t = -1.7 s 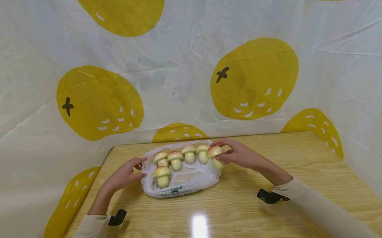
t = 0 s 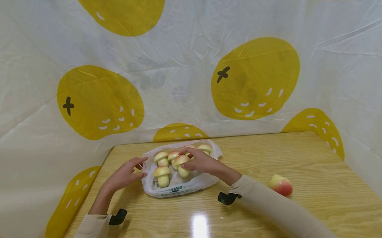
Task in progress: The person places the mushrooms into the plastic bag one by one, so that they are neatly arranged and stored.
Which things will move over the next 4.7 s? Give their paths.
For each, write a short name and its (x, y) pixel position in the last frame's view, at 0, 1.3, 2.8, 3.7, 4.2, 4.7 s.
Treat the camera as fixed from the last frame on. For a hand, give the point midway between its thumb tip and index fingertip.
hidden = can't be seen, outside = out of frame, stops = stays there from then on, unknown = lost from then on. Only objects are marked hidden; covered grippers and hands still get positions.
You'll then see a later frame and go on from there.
cream mushroom with red-tinged cap: (183, 165) (178, 172) stops
right hand: (183, 162) (181, 169) (223, 161) (253, 169) (264, 173) (277, 174)

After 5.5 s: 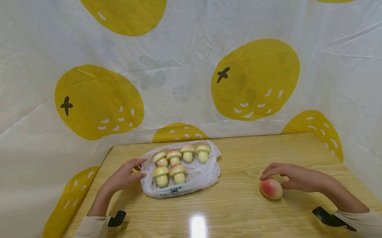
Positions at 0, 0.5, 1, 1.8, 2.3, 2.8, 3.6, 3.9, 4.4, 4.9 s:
cream mushroom with red-tinged cap: (271, 188) (267, 185) (268, 184) (268, 184) (263, 180) (250, 169) (227, 155) (220, 154) (207, 156) (198, 162)
right hand: (275, 186) (272, 183) (268, 181) (269, 181) (263, 176) (252, 167) (230, 153) (222, 152) (209, 154) (198, 160)

